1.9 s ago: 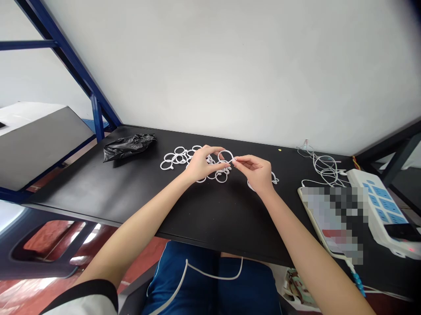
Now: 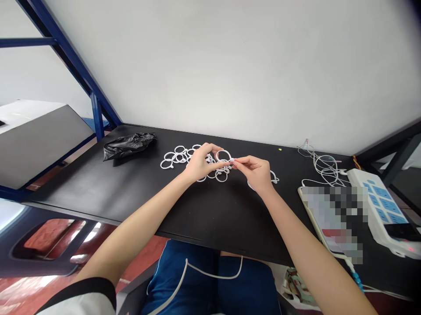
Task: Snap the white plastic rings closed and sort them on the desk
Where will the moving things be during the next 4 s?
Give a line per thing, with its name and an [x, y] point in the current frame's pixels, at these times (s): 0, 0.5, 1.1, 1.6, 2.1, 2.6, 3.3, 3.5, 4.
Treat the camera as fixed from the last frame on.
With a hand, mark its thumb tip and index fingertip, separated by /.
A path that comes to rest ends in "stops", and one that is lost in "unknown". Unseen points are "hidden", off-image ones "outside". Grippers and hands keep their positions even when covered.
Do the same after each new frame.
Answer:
white plastic ring: hidden hidden [256, 181] [254, 187] [247, 176] [254, 159] [232, 169] [231, 169] [225, 161]
white plastic ring: [255, 184] [255, 184] [255, 184] [254, 190] [247, 179] [251, 168] [255, 164] [255, 164] hidden
left hand: [229, 164]/[223, 153] [229, 163]/[222, 152] [227, 165]/[224, 155] [223, 167]/[220, 160] [224, 167]/[221, 160] [225, 166]/[221, 159] [234, 176]/[234, 160] [234, 177]/[234, 164] [226, 166]/[227, 154]
right hand: [233, 163]/[234, 162] [233, 162]/[234, 162] [251, 162]/[251, 163] [247, 177]/[250, 171] [246, 174]/[246, 172] [256, 154]/[254, 153] [232, 163]/[231, 168] [230, 164]/[229, 170] [234, 165]/[232, 161]

